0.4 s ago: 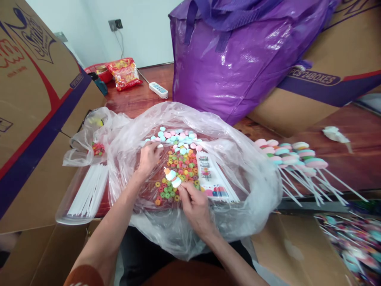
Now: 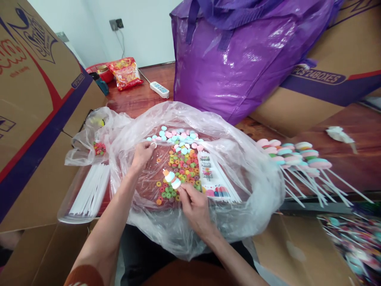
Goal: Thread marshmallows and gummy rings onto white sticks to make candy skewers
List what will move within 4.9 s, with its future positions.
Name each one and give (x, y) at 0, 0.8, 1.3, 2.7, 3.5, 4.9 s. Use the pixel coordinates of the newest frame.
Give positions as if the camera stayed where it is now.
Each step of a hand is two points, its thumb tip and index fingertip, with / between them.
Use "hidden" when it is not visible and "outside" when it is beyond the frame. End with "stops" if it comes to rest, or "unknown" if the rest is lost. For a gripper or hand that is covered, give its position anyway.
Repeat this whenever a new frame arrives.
candy skewer on white stick: (174, 180) (172, 182) (170, 183) (169, 182) (317, 161) hidden
pink marshmallow: (153, 145) (156, 166) (157, 170) (164, 175) hidden hidden
left hand: (157, 145)/(156, 149) (161, 167)/(158, 162) (161, 171)/(160, 163) (164, 176)/(165, 171) (167, 169)/(164, 165) (159, 149)/(160, 150)
right hand: (182, 188)/(177, 193) (180, 189)/(177, 196) (178, 189)/(174, 195) (174, 185)/(170, 192) (327, 170)/(312, 170) (226, 177)/(223, 180)

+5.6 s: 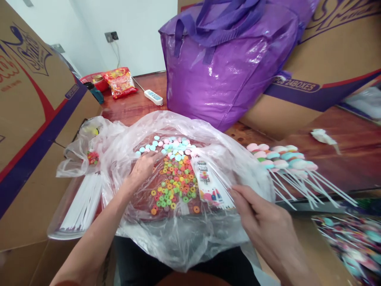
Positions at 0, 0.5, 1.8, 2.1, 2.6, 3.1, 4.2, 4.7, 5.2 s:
white skewer stick: (225, 181) (169, 175) (159, 192) (159, 194) (178, 185) (172, 189) (169, 191) (168, 192) (173, 189)
pale blue marshmallow: hidden (164, 184) (149, 180) (152, 183) (175, 181) (169, 186) (165, 187) (165, 189) (171, 185)
orange gummy ring: hidden hidden hidden hidden hidden (160, 173) (159, 180) (162, 185) (167, 180)
left hand: (155, 161)/(165, 155) (162, 182)/(164, 178) (150, 181)/(151, 176) (152, 185)/(152, 179) (162, 178)/(167, 170) (161, 172)/(162, 170) (156, 177)/(156, 175) (162, 184)/(157, 176) (149, 156)/(153, 155)
right hand: (229, 194)/(224, 192) (168, 186)/(166, 184) (169, 201)/(156, 194) (166, 201)/(156, 196) (180, 189)/(174, 187) (178, 193)/(170, 192) (174, 196)/(166, 195) (172, 195)/(166, 199) (177, 192)/(172, 195)

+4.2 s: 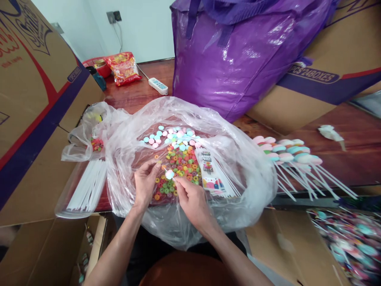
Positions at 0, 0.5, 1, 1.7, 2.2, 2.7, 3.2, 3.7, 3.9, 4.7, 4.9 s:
pale blue marshmallow: (170, 174) (169, 176) (175, 173) (172, 174) (173, 172) (173, 171) (168, 173) (169, 175) (170, 174) (177, 178) (178, 177)
pastel marshmallow: hidden hidden hidden hidden hidden (163, 157) (164, 163) (167, 169) (168, 168) (172, 170) (173, 169)
orange gummy ring: (164, 167) (166, 172) (172, 167) (169, 170) (170, 167) (169, 166) (166, 168) (169, 170) (170, 171) (175, 174) (176, 173)
left hand: (160, 164)/(160, 162) (167, 170)/(162, 163) (153, 145)/(157, 144) (156, 137)/(160, 136) (159, 140)/(159, 136) (166, 161)/(165, 153) (162, 167)/(166, 157) (162, 173)/(169, 166) (164, 172)/(168, 164) (166, 157)/(170, 159) (165, 159)/(169, 155)
right hand: (178, 182)/(170, 182) (176, 182)/(170, 186) (181, 179)/(176, 182) (179, 180)/(174, 182) (181, 178)/(174, 181) (179, 178)/(174, 181) (175, 178)/(171, 186) (173, 178)/(172, 186) (174, 176)/(174, 185) (182, 181)/(182, 192) (183, 181)/(182, 191)

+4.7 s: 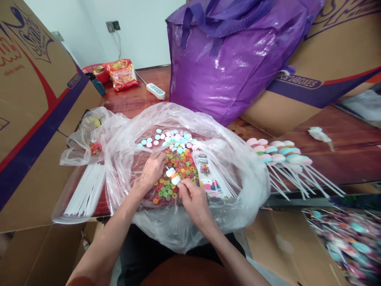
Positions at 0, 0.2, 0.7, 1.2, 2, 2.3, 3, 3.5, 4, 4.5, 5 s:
pale blue marshmallow: (176, 180) (176, 179) (173, 179) (170, 179) (173, 175) (172, 176) (171, 177) (173, 176) (170, 178) stops
pastel marshmallow: (170, 172) (171, 171) (168, 171) (164, 172) (170, 168) (168, 169) (166, 170) (168, 168) (164, 171) (162, 173) (166, 174)
pink marshmallow: hidden hidden hidden hidden hidden hidden hidden hidden (156, 161) (156, 165) (164, 168)
orange gummy ring: (173, 176) (174, 175) (171, 175) (167, 176) (172, 172) (170, 173) (168, 173) (171, 172) (167, 175) stops
left hand: (164, 159)/(168, 162) (163, 161)/(167, 158) (165, 167)/(163, 164) (162, 168)/(159, 167) (165, 157)/(162, 158) (150, 145)/(154, 144) (156, 133)/(160, 135) (161, 143)/(163, 138) (158, 163)/(156, 159) (154, 164)/(156, 162) (163, 168)/(166, 165)
right hand: (180, 183)/(181, 194) (181, 183)/(180, 193) (179, 182)/(176, 191) (176, 183)/(173, 189) (177, 178)/(176, 189) (177, 180)/(175, 189) (176, 181)/(174, 187) (178, 181)/(174, 186) (174, 183)/(172, 189) stops

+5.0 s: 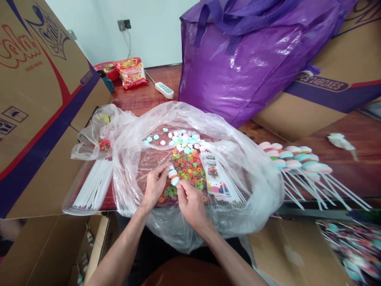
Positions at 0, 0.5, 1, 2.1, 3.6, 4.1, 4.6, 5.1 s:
white skewer stick: (177, 183) (179, 181) (241, 169) hidden hidden hidden hidden hidden
white skewer stick: hidden hidden hidden hidden (190, 166) (180, 167) (173, 178) (172, 177)
pale blue marshmallow: (175, 180) (177, 178) (238, 166) hidden hidden hidden hidden hidden
pastel marshmallow: (173, 174) (175, 173) (232, 157) hidden hidden hidden hidden hidden
pink marshmallow: (171, 168) (173, 169) (225, 150) hidden hidden hidden hidden hidden
pale blue marshmallow: hidden hidden hidden hidden (176, 175) (169, 171) (165, 168) (164, 167)
left hand: (170, 168)/(173, 165) (172, 171)/(174, 167) (168, 167)/(166, 161) (155, 137)/(160, 135) (178, 178)/(178, 173) (173, 174)/(169, 170) (169, 172)/(166, 165) (167, 170)/(164, 163)
right hand: (180, 185)/(177, 192) (181, 182)/(177, 190) (250, 178)/(236, 179) (232, 177)/(228, 178) (180, 170)/(179, 172) (185, 178)/(177, 179) (183, 189)/(173, 179) (183, 189)/(172, 179)

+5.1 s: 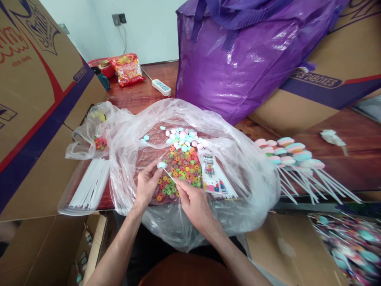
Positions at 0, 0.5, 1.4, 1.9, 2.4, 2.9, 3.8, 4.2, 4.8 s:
white skewer stick: (169, 175) (168, 177) (170, 173) (184, 174) (184, 174) (184, 175) (179, 177) (186, 173) (183, 175)
pale blue marshmallow: (161, 165) (160, 167) (167, 169) (182, 171) (182, 171) (181, 171) (176, 172) (184, 170) (180, 172)
green gummy ring: hidden hidden hidden hidden hidden (169, 160) (171, 167) (180, 166) (176, 167)
left hand: (164, 168)/(162, 161) (164, 170)/(161, 163) (165, 174)/(167, 167) (162, 161)/(168, 159) (170, 157)/(175, 155) (170, 161)/(170, 157) (170, 166)/(171, 163) (163, 154)/(170, 149) (141, 147)/(146, 145)
right hand: (180, 186)/(170, 177) (179, 188)/(169, 179) (173, 180)/(165, 177) (188, 180)/(181, 176) (189, 181)/(181, 179) (188, 181)/(181, 179) (183, 182)/(178, 187) (189, 179)/(184, 184) (187, 180)/(182, 184)

